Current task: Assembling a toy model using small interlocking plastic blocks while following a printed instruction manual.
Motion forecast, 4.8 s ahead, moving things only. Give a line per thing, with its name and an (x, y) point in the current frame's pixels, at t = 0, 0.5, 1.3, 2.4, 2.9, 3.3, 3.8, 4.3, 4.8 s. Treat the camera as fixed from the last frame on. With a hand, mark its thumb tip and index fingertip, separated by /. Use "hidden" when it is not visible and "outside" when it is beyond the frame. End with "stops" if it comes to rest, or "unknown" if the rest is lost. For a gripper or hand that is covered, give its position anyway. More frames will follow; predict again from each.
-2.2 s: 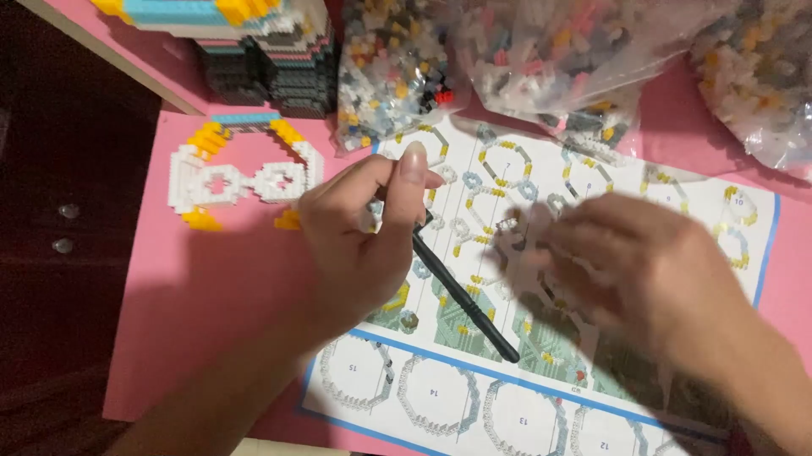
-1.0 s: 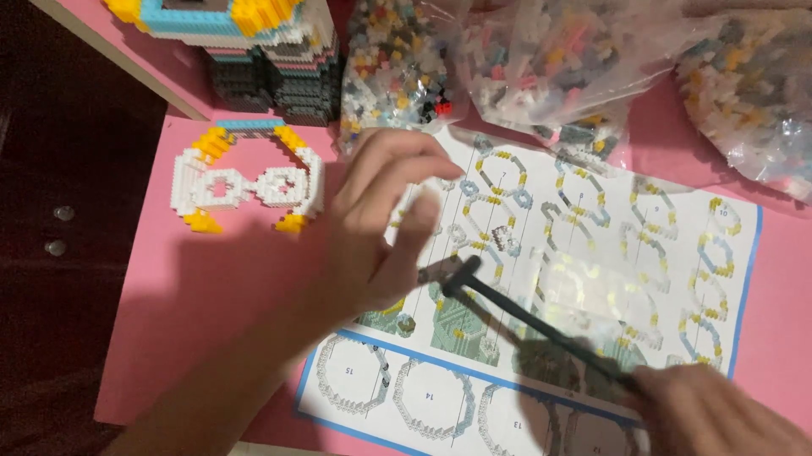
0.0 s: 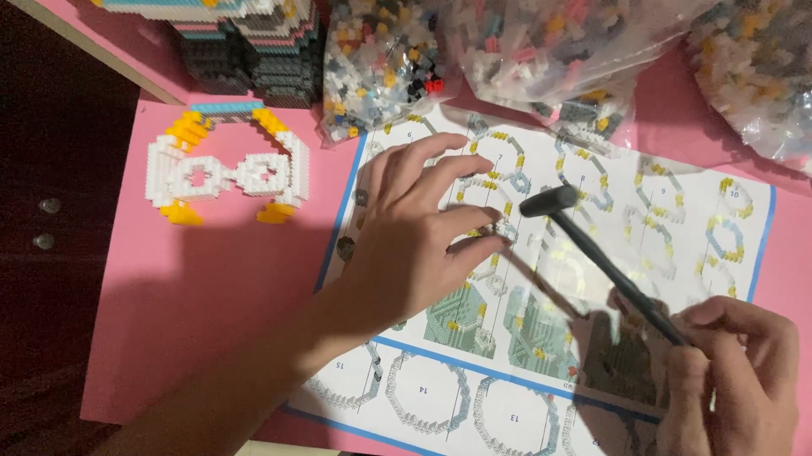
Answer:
small black toy hammer: (609, 269) (597, 275) (601, 275) (600, 299) (593, 293) (665, 298) (501, 342) (447, 308) (461, 282)
small white block assembly: (504, 229) (505, 233) (504, 234) (504, 233) (499, 233) (501, 236) (502, 190) (427, 125) (463, 171)
left hand: (503, 240)/(487, 229) (511, 244)/(484, 243) (506, 242)/(483, 240) (526, 278)/(482, 237) (525, 278)/(483, 240) (512, 254)/(480, 237) (496, 213)/(490, 181) (445, 157)/(419, 116) (471, 187)/(456, 161)
right hand: (693, 339)/(658, 348) (667, 340)/(654, 344) (676, 340)/(653, 344) (686, 372)/(658, 380) (681, 365)/(655, 376) (741, 396)/(696, 404) (571, 405)/(587, 390) (487, 355)/(517, 346) (482, 352)/(517, 359)

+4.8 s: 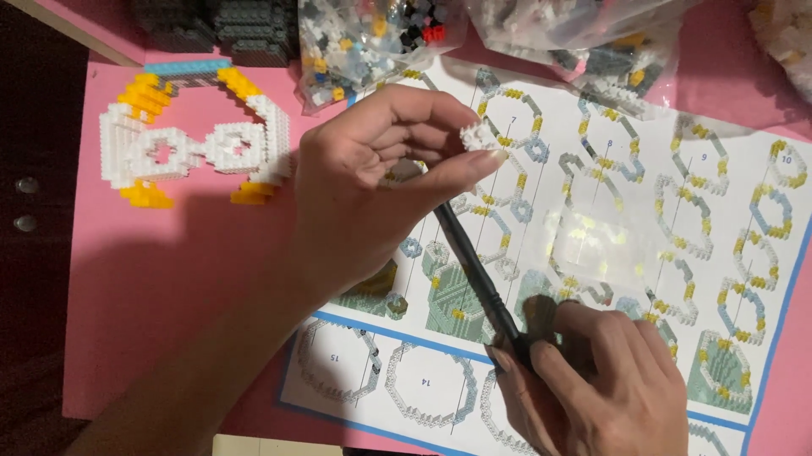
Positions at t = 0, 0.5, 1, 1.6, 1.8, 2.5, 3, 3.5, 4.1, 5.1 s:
small black toy hammer: (472, 266) (467, 302) (470, 296) stops
small white block assembly: (477, 138) (492, 185) (488, 140) (509, 154) (508, 156) (493, 151) (487, 150) (488, 152) (486, 147) (512, 179)
left hand: (488, 159)/(469, 126) (496, 190)/(484, 182) (491, 156)/(482, 107) (510, 173)/(509, 145) (507, 172)/(504, 154) (508, 163)/(507, 153) (493, 166)/(500, 152) (493, 168)/(500, 150) (496, 164)/(499, 147) (518, 202)/(521, 178)
right hand: (496, 345)/(535, 352) (499, 349)/(542, 353) (587, 326)/(630, 346) (588, 163)/(612, 178) (589, 164)/(613, 179) outside outside outside outside (595, 180)/(581, 144)

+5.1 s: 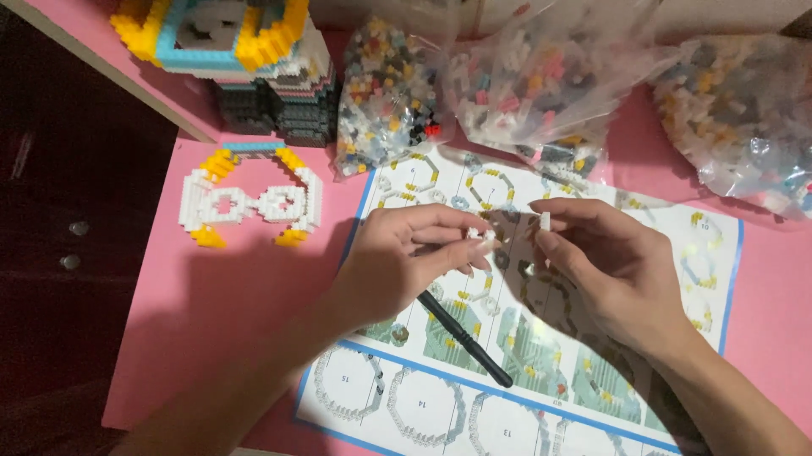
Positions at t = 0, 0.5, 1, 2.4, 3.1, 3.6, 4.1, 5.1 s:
small white block assembly: (481, 236) (481, 243) (493, 256) (480, 245) (491, 270) (493, 284) (492, 291) (491, 297)
tiny white block: (546, 222) (553, 230) (552, 225) (534, 246) (519, 268) (518, 287) (515, 293) (512, 298)
left hand: (484, 252)/(489, 235) (486, 256)/(489, 242) (493, 269)/(497, 252) (486, 260)/(490, 252) (489, 283)/(500, 274) (496, 301)/(504, 291) (491, 303)/(503, 294) (495, 315)/(505, 302)
right hand: (542, 239)/(531, 213) (546, 234)/(540, 228) (546, 237)/(542, 221) (536, 260)/(532, 228) (535, 269)/(521, 262) (532, 284)/(517, 278) (529, 290)/(512, 284) (524, 298)/(508, 289)

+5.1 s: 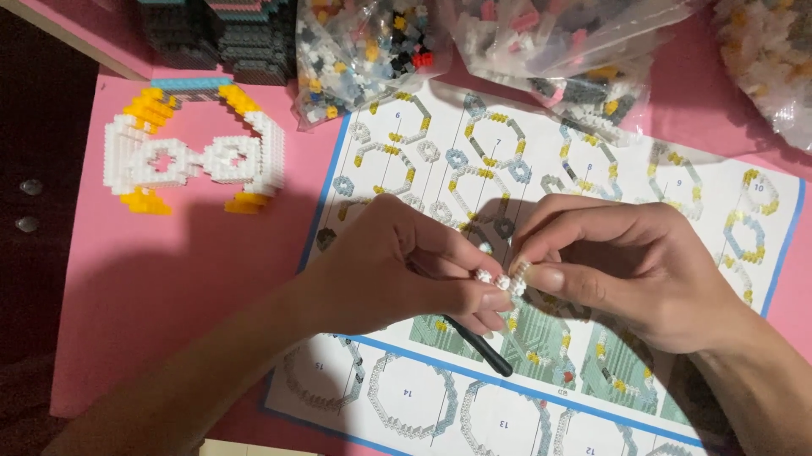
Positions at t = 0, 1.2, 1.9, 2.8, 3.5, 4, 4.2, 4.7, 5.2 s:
small black toy hammer: (472, 338) (472, 338) (472, 338) (472, 338) (472, 338) (472, 338) (472, 338) (472, 338) (461, 298)
small white block assembly: (492, 279) (491, 267) (488, 272) (490, 279) (489, 273) (488, 275) (488, 273) (501, 227) (457, 192)
tiny white block: (519, 279) (523, 266) (516, 273) (517, 279) (511, 266) (509, 266) (509, 266) (514, 223) hidden
left hand: (496, 304)/(510, 284) (499, 293)/(505, 276) (487, 289)/(505, 278) (490, 299)/(508, 281) (488, 289)/(500, 284) (492, 291)/(502, 286) (488, 291)/(502, 280) (476, 228)/(489, 225) (457, 191)/(448, 187)
right hand: (534, 279)/(514, 267) (532, 269)/(519, 257) (527, 273)/(515, 262) (524, 278)/(514, 267) (519, 268)/(512, 264) (514, 268)/(506, 268) (516, 269)/(509, 267) (531, 223)/(530, 228) (507, 302)/(501, 268)

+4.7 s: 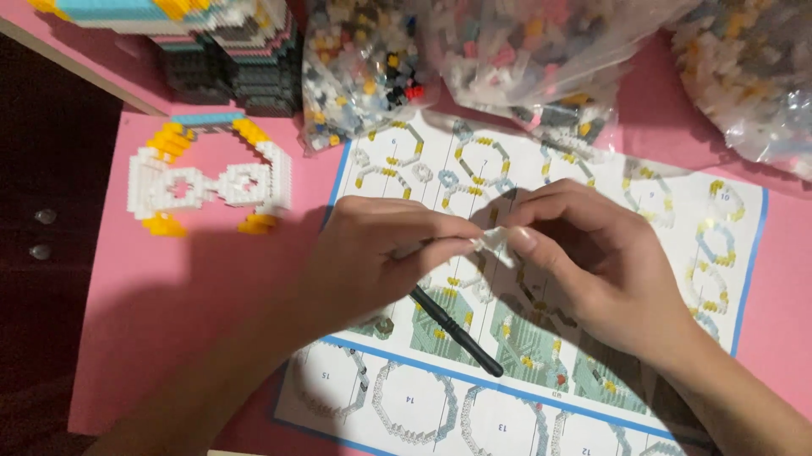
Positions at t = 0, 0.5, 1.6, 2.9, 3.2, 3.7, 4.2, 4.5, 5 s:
small black toy hammer: (444, 320) (454, 301) (552, 211) (463, 295) (446, 306) (442, 303) (452, 313) stops
small white block assembly: (488, 239) (448, 210) (447, 200) (447, 190) (444, 179) (443, 182) (440, 181) (420, 160) (434, 169)
left hand: (466, 241)/(477, 238) (448, 209)/(440, 205) (436, 198)/(396, 228) (448, 193)/(437, 185) (446, 185)/(430, 178) (446, 182)/(433, 183) (444, 209)/(430, 183) (421, 180)/(412, 157) (435, 188)/(437, 156)
right hand: (515, 234)/(515, 240) (497, 308)/(490, 277) (608, 212)/(603, 231) (493, 309)/(527, 303) (459, 333)/(511, 329) (455, 333)/(489, 329) (656, 48)/(672, 68) (641, 10)/outside outside/(591, 15)

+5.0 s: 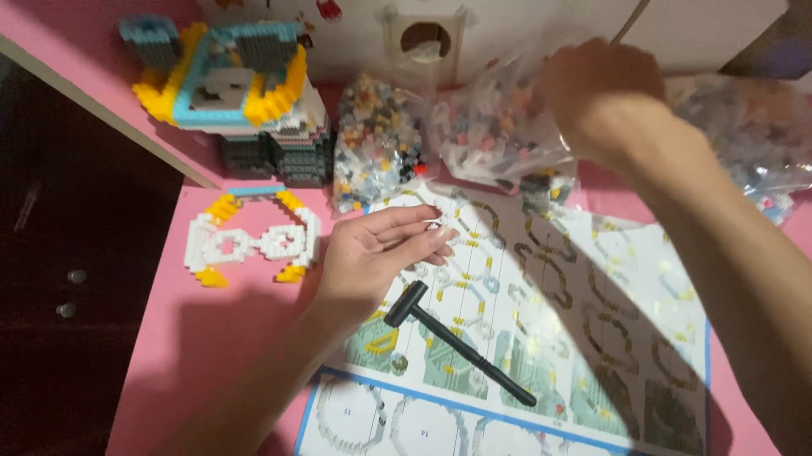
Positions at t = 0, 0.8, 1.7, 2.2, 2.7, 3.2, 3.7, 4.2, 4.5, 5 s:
small white block assembly: (440, 224) (453, 247) (472, 262) (467, 251) (454, 256) (452, 262) (446, 231) (448, 244) (458, 262) (471, 271)
tiny white block: hidden (555, 244) (532, 253) (525, 259) (524, 265) (522, 260) (516, 267) (517, 272) (504, 284) (501, 295)
left hand: (442, 238)/(442, 215) (456, 267)/(456, 269) (457, 272)/(466, 267) (457, 266)/(465, 242) (455, 263)/(455, 255) (446, 251)/(446, 249) (433, 230)/(445, 212) (446, 245)/(443, 243) (459, 263)/(466, 259) (461, 271)/(473, 260)
right hand: (583, 95)/(551, 111) (554, 257)/(572, 240) (524, 266)/(534, 246) (520, 276)/(524, 254) (513, 283)/(518, 263) (518, 275)/(520, 256) (514, 277)/(516, 265) (516, 288)/(523, 275) (505, 300)/(508, 286) (501, 313)/(506, 304)

